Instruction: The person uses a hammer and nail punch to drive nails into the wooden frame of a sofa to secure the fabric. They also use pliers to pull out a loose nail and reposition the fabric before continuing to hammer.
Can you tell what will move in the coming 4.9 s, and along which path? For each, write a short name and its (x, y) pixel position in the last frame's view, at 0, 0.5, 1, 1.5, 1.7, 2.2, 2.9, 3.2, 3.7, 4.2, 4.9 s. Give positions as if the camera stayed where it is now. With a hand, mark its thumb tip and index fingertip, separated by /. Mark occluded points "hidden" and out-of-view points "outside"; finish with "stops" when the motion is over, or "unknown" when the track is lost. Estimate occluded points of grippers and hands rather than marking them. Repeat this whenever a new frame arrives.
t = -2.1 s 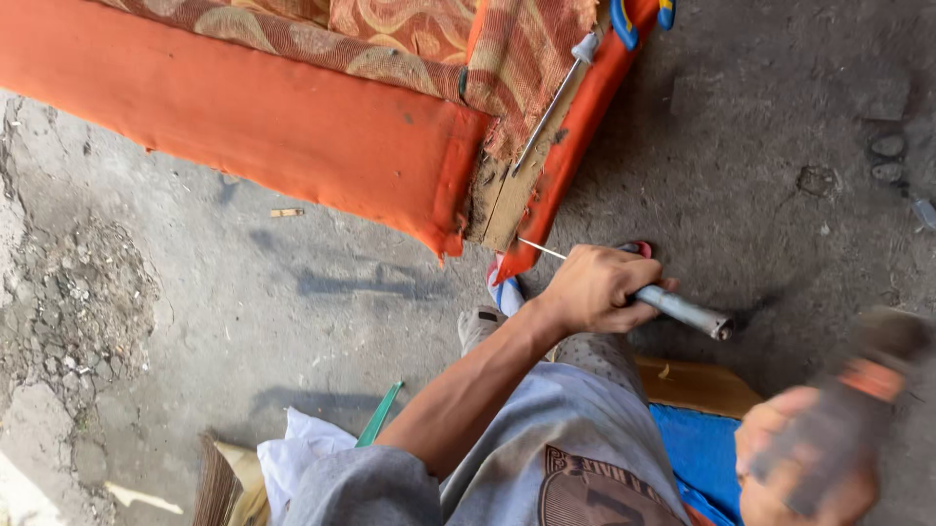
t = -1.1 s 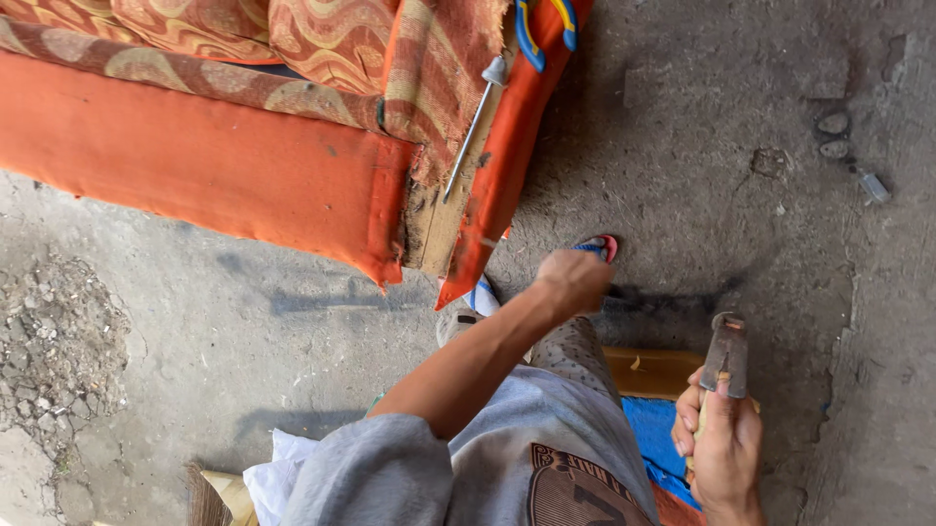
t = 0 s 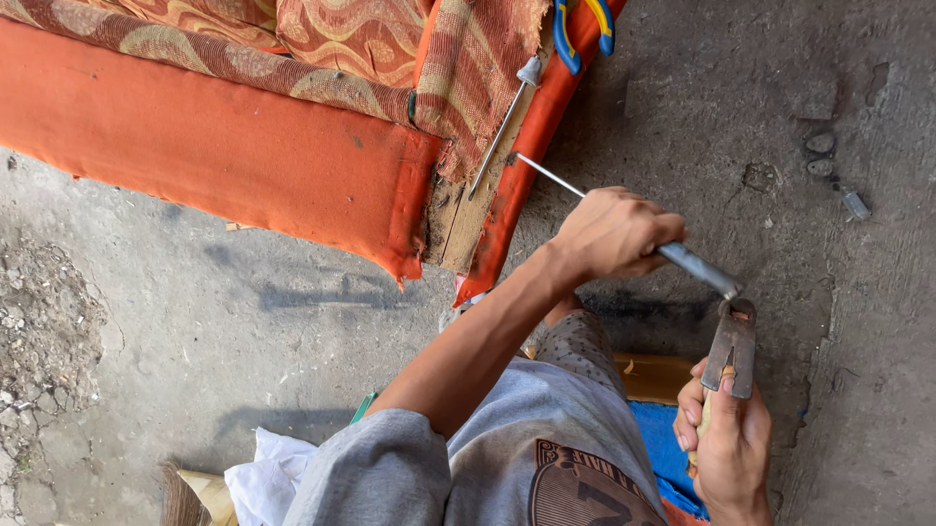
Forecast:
claw hammer with wooden handle: (728, 362) (718, 361) (715, 357) (713, 352) (738, 336) (772, 275) (763, 268) (755, 248) (729, 267) (730, 319) (753, 291)
long punch with grey handle: (636, 231) (638, 243) (638, 219) (632, 229) (631, 229) (622, 210) (623, 203) (629, 194) (628, 195) (579, 176) (637, 183)
left hand: (671, 258)/(663, 242) (669, 266)/(659, 257) (672, 248)/(659, 241) (660, 255)/(662, 240) (658, 256)/(667, 236) (661, 224)/(650, 215) (646, 228)/(666, 205) (662, 221)/(667, 203) (664, 213)/(651, 209) (617, 174)/(615, 180) (671, 209)/(652, 200)
right hand: (732, 374)/(696, 376) (722, 375)/(687, 375) (721, 372)/(684, 373) (718, 364)/(683, 365) (736, 347)/(706, 342) (762, 311)/(730, 296) (742, 290)/(720, 283) (743, 278)/(738, 280) (721, 287)/(707, 306) (724, 337)/(706, 353) (751, 308)/(723, 317)

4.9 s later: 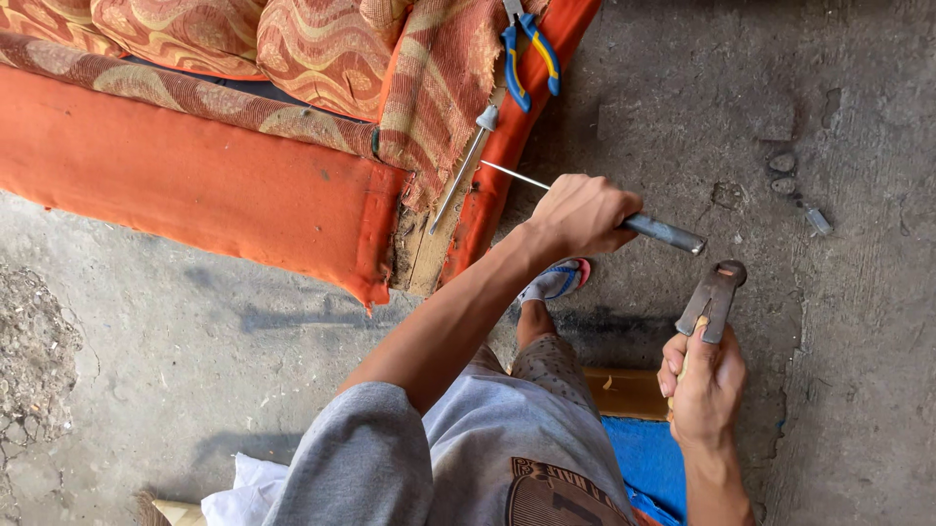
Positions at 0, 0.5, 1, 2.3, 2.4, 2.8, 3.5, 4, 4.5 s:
claw hammer with wooden handle: (709, 310) (697, 314) (798, 346) (722, 264) (729, 263) (715, 269) (710, 281) (700, 319) (731, 324)
long punch with grey handle: (600, 207) (601, 215) (592, 195) (596, 199) (597, 199) (592, 209) (601, 204) (566, 202) (613, 202)
left hand: (632, 231)/(614, 223) (635, 239)/(619, 229) (615, 217)/(622, 199) (618, 218)/(626, 203) (624, 217)/(628, 203) (617, 231)/(615, 216) (629, 226)/(614, 214) (597, 215)/(589, 220) (650, 218)/(622, 226)
right hand: (707, 326)/(683, 335) (696, 329)/(667, 336) (786, 330)/(743, 304) (699, 284)/(686, 305) (713, 294)/(697, 309) (696, 297)/(682, 299) (694, 301)/(683, 309) (694, 334)/(677, 344) (729, 332)/(702, 341)

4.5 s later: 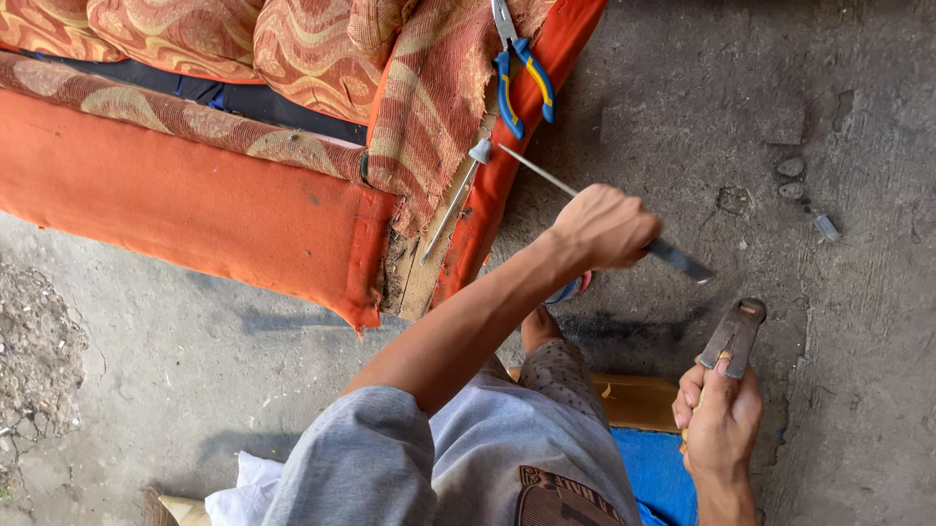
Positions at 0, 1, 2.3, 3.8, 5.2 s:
claw hammer with wooden handle: (728, 348) (711, 342) (828, 333) (731, 255) (662, 276)
long punch with grey handle: (611, 218) (613, 214) (609, 194) (601, 171) (577, 213)
left hand: (649, 236)/(620, 243) (646, 240)/(638, 226) (635, 219)/(642, 199) (642, 185)/(621, 179) (636, 207)/(589, 226)
right hand: (726, 356)/(699, 363) (709, 360)/(681, 367) (817, 313)/(764, 303) (715, 274)/(702, 277) (648, 291)/(668, 246)

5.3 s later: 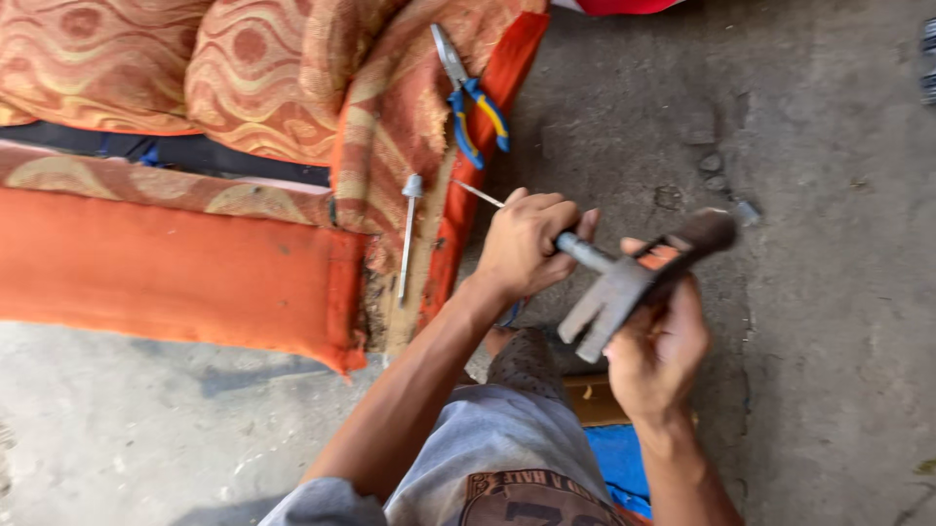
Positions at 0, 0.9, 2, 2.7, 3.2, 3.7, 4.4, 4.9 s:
claw hammer with wooden handle: (639, 282) (735, 329) (749, 373) (670, 297) (675, 315) (667, 276) (617, 274) (704, 327)
long punch with grey handle: (546, 229) (550, 221) (554, 214) (527, 247) (562, 238) (559, 228) (524, 218) (545, 217)
left hand: (594, 220)/(556, 240) (594, 209)/(564, 228) (594, 199)/(556, 221) (556, 262)/(538, 272) (591, 263)/(588, 251) (587, 242)/(580, 237) (574, 199)/(532, 222) (587, 203)/(554, 220)
right hand: (631, 294)/(639, 257) (701, 340)/(717, 275) (656, 311)/(690, 294) (669, 300)/(655, 310) (681, 317)/(662, 334) (666, 294)/(658, 280) (619, 317)/(637, 273) (650, 319)/(676, 276)

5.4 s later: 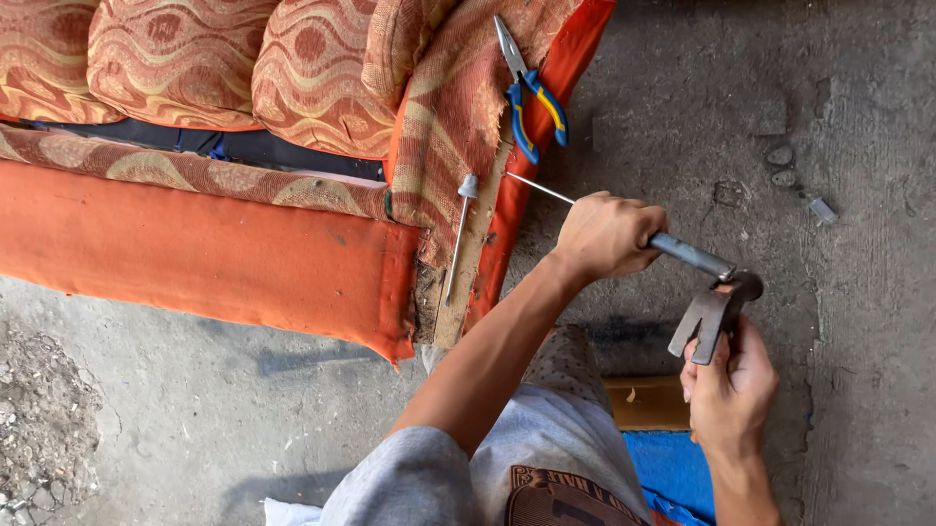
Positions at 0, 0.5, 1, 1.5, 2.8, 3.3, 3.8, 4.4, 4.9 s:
claw hammer with wooden handle: (712, 319) (719, 345) (750, 350) (728, 325) (632, 295) (707, 273) (724, 274) (809, 313) (796, 287)
long punch with grey handle: (624, 226) (581, 213) (552, 234) (547, 134) (313, 259) (580, 215) (612, 215) (623, 196) (613, 205)
blue and yellow needle-nose pliers: (525, 88) (525, 88) (525, 88) (525, 88) (327, 212) (322, 221) stops
left hand: (652, 244)/(643, 239) (607, 226)/(591, 235) (573, 258)/(567, 256) (593, 126)/(591, 92) (386, 243)/(358, 218) (638, 231)/(594, 241) (672, 215)/(630, 232) (673, 185)/(629, 204) (664, 196)/(624, 212)
right hand: (716, 332)/(705, 315) (719, 345)/(704, 354) (757, 344)/(731, 327) (734, 323)/(709, 303) (627, 297)/(616, 300) (697, 293)/(705, 267) (721, 297)/(731, 263) (779, 315)/(786, 276) (771, 300)/(777, 265)

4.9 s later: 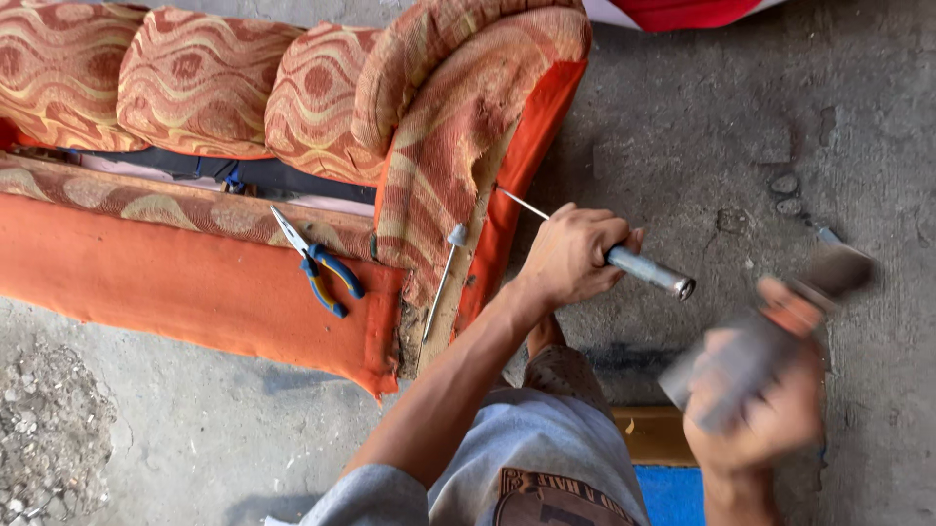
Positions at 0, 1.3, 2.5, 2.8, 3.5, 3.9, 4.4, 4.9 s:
claw hammer with wooden handle: (763, 339) (746, 355) (715, 335) (723, 331) (755, 320) (781, 358) (721, 343) (722, 359)
long punch with grey handle: (595, 245) (628, 250) (607, 240) (600, 234) (597, 231) (594, 233) (592, 251) (554, 247)
left hand: (644, 238)/(607, 253) (654, 277)/(655, 266) (657, 230)/(617, 252) (651, 222)/(606, 243) (648, 215)/(601, 237) (640, 225)/(606, 238) (631, 273)/(612, 270) (576, 274)/(559, 277)
right hand: (737, 351)/(748, 315) (746, 360)/(724, 374) (707, 364)/(712, 323) (715, 363)/(729, 322) (706, 332)/(735, 289) (721, 334)/(731, 306) (719, 354)/(700, 353) (726, 367)/(705, 371)

